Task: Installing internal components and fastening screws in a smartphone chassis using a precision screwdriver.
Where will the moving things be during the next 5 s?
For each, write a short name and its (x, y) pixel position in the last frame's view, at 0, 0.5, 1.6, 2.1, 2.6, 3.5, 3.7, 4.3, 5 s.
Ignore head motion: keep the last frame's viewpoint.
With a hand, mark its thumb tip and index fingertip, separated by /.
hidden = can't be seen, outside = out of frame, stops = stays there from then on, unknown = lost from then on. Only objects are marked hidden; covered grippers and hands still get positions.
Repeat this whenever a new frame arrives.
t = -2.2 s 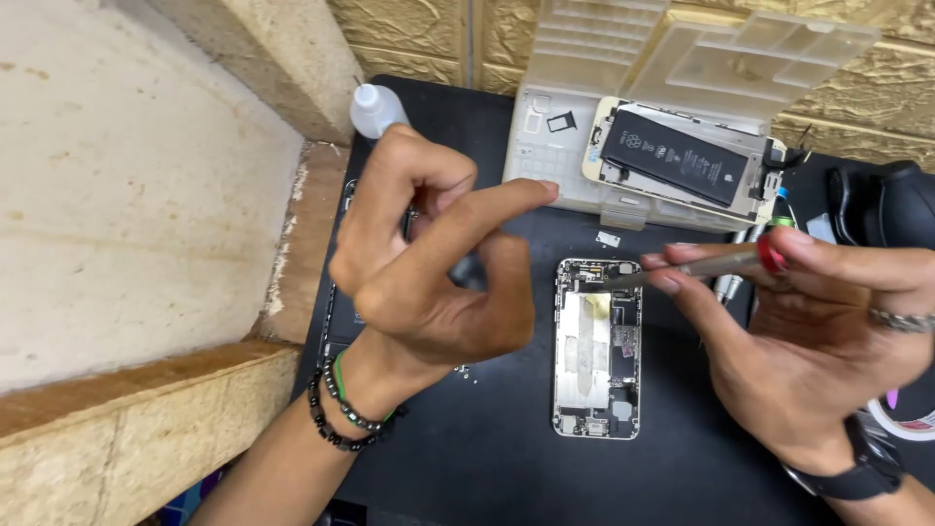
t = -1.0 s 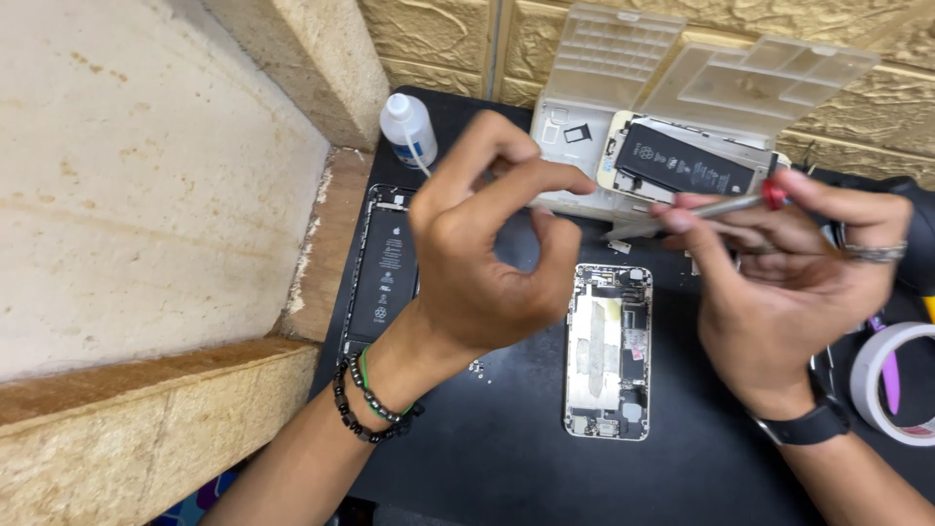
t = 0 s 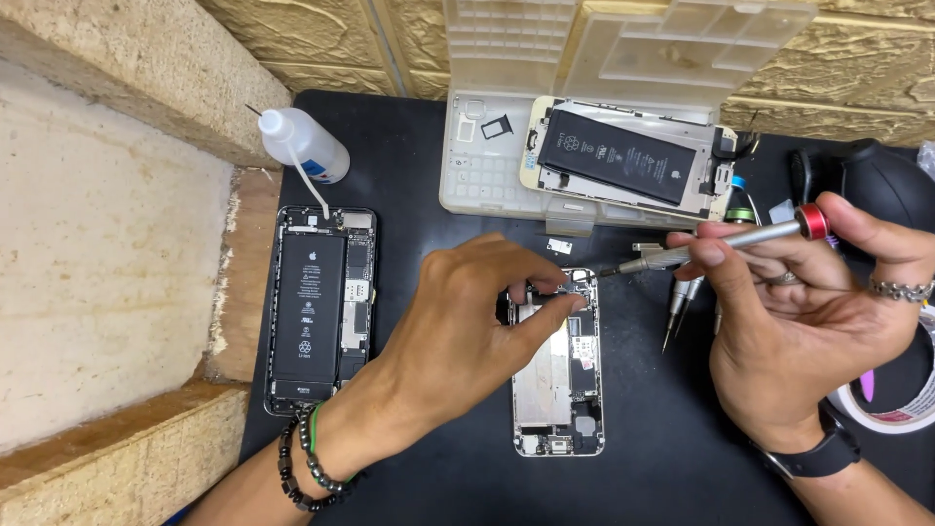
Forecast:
silver precision screwdriver with red cap: (709, 248) (705, 252) (703, 253) (701, 252) (701, 240) (689, 241) (685, 242) (684, 240) (710, 244)
left hand: (582, 305)/(564, 291) (576, 295)/(569, 293) (568, 299)/(567, 292) (568, 302)/(567, 288) (563, 302)/(535, 299) (588, 339)/(575, 288) (593, 335)/(576, 284) (593, 337)/(577, 286) (583, 300)/(572, 280)
right hand: (709, 227)/(829, 213) (706, 239)/(817, 226) (699, 239)/(815, 229) (696, 240)/(809, 230) (686, 218)/(750, 224) (671, 224)/(766, 208) (670, 227)/(730, 224) (673, 224)/(692, 252) (711, 227)/(826, 212)

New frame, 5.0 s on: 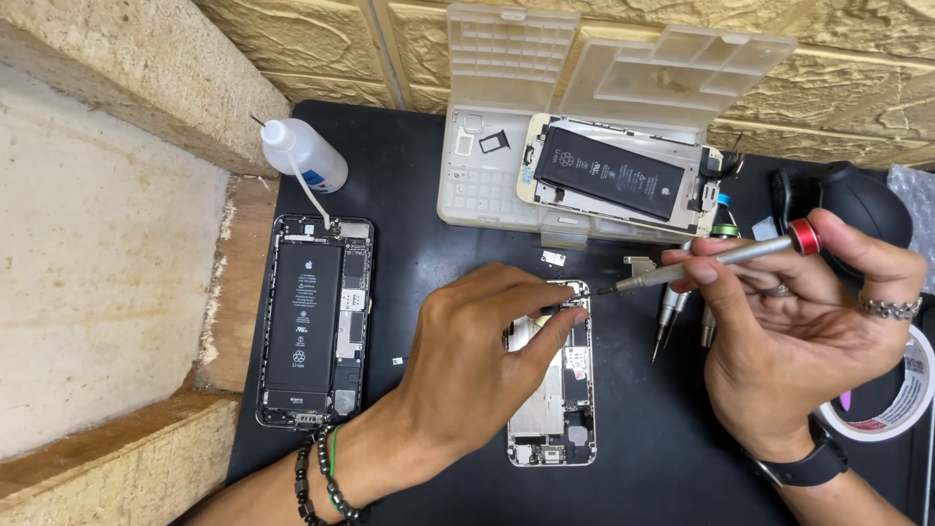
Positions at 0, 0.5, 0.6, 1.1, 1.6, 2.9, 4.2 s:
silver precision screwdriver with red cap: (707, 263) (704, 267) (705, 266) (705, 266) (676, 261) (695, 265) (692, 263)
left hand: (585, 315)/(575, 296) (576, 311)/(574, 306) (575, 310)/(573, 304) (574, 316)/(571, 296) (558, 310)/(534, 314) (559, 302)/(549, 290) (549, 288)/(546, 293)
right hand: (708, 247)/(818, 235) (701, 251)/(815, 238) (700, 250)/(816, 241) (700, 251)/(819, 238) (665, 243)/(736, 230) (689, 245)/(705, 266) (663, 242)/(702, 280)

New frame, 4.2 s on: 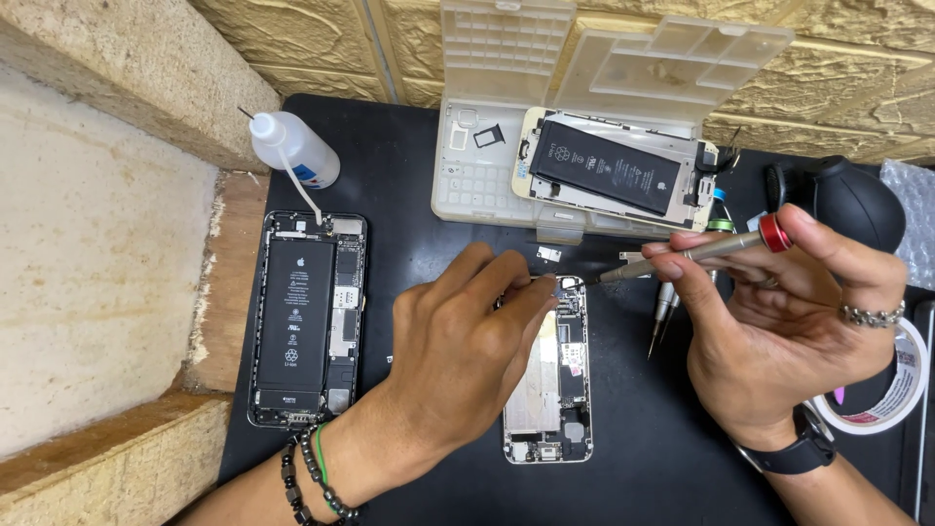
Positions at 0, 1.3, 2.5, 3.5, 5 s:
silver precision screwdriver with red cap: (687, 256) (650, 266) (628, 272) (625, 281) (605, 271)
left hand: (544, 282)/(541, 287) (564, 303)/(553, 283) (565, 306)/(556, 287) (532, 326)/(561, 288) (539, 331)/(561, 287)
right hand: (658, 236)/(697, 273) (604, 270)/(718, 247) (613, 277)/(698, 272) (594, 281)/(662, 261) (583, 285)/(649, 251)

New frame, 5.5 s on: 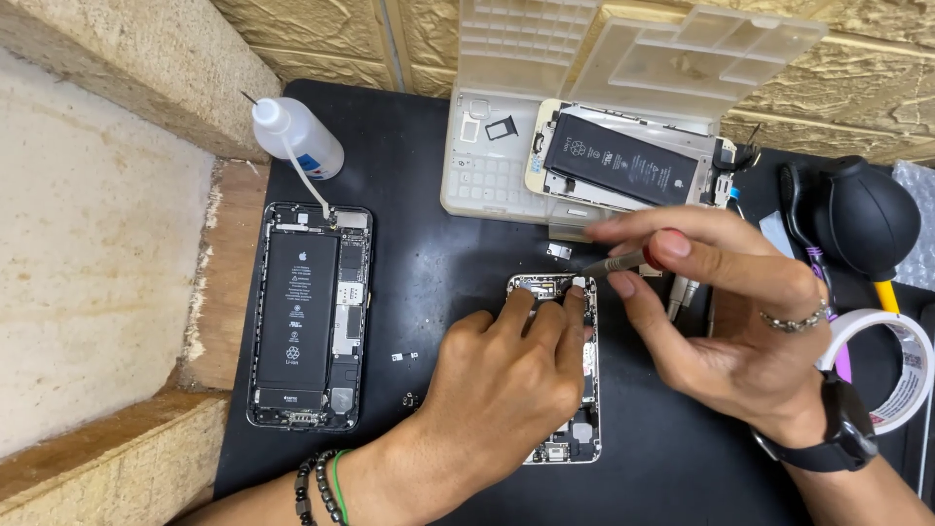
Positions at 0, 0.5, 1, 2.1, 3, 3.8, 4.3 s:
silver precision screwdriver with red cap: (618, 263) (628, 264) (695, 234) (692, 256) (660, 276) (657, 274) (665, 261)
left hand: (550, 325)/(574, 294) (592, 322)/(565, 313) (565, 298)/(565, 271) (498, 277)/(546, 277) (490, 284)/(516, 321) (489, 281)/(513, 322) (489, 286)/(514, 329)
right hand: (620, 269)/(652, 238) (600, 280)/(681, 250) (649, 244)/(794, 176) (655, 260)/(770, 224) (627, 282)/(730, 265) (643, 287)/(728, 259) (634, 270)/(730, 235)

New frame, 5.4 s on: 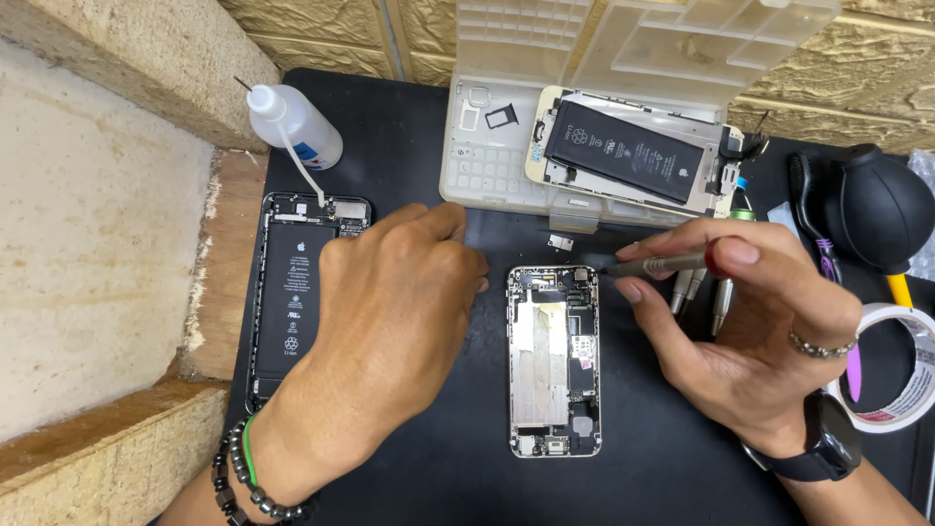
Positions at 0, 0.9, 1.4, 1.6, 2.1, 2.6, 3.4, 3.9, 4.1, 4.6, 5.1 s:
silver precision screwdriver with red cap: (663, 264) (674, 262) (662, 271) (661, 273) (663, 273) (676, 258) (660, 279) (666, 268) (660, 277) (675, 256) (688, 252)
left hand: (467, 270)/(443, 304) (467, 284)/(457, 294) (464, 264)/(452, 288) (488, 245)/(504, 242) (524, 320)/(575, 271) (522, 319)/(569, 274) (519, 326)/(561, 285) (515, 326)/(571, 273) (518, 332)/(567, 274) (519, 319)/(568, 277) (521, 318)/(568, 279)
right hand: (623, 276)/(737, 248) (639, 259)/(753, 245) (626, 268)/(733, 261) (634, 277)/(733, 267) (632, 273)/(740, 266) (650, 260)/(753, 241) (622, 287)/(707, 273) (632, 271)/(739, 256) (603, 297)/(733, 270) (637, 267)/(751, 232) (643, 263)/(778, 225)

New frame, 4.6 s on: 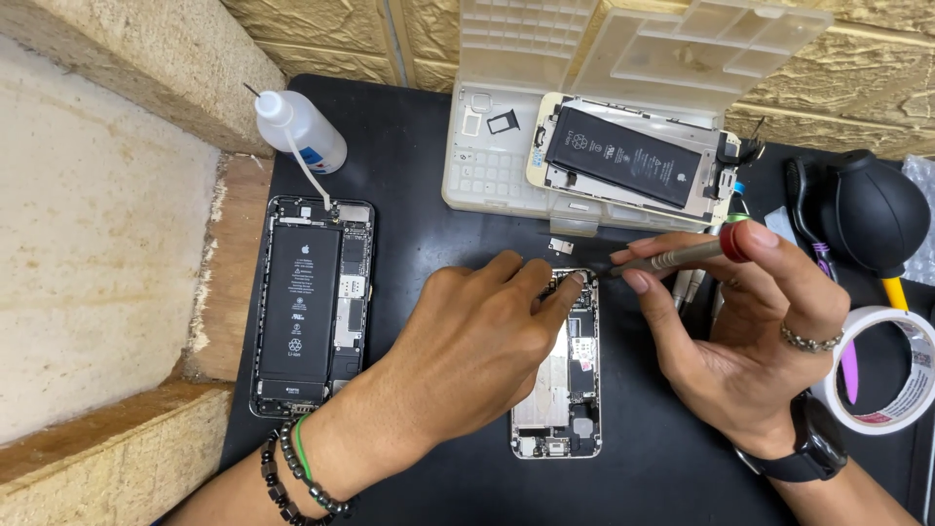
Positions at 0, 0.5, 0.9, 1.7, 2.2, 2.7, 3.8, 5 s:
silver precision screwdriver with red cap: (672, 257) (684, 254) (685, 241) (666, 248) (651, 261) (644, 255) (642, 261) (643, 271)
left hand: (520, 320)/(567, 279) (521, 319)/(568, 280) (538, 324)/(573, 283) (576, 340)/(573, 283) (559, 349)/(573, 281) (554, 349)/(576, 282) (545, 349)/(573, 282) (604, 344)/(579, 276)
right hand: (635, 268)/(745, 233) (641, 264)/(772, 226) (638, 256)/(778, 204) (615, 267)/(745, 227) (611, 287)/(719, 255) (640, 261)/(713, 241) (618, 274)/(716, 254) (623, 273)/(704, 254)

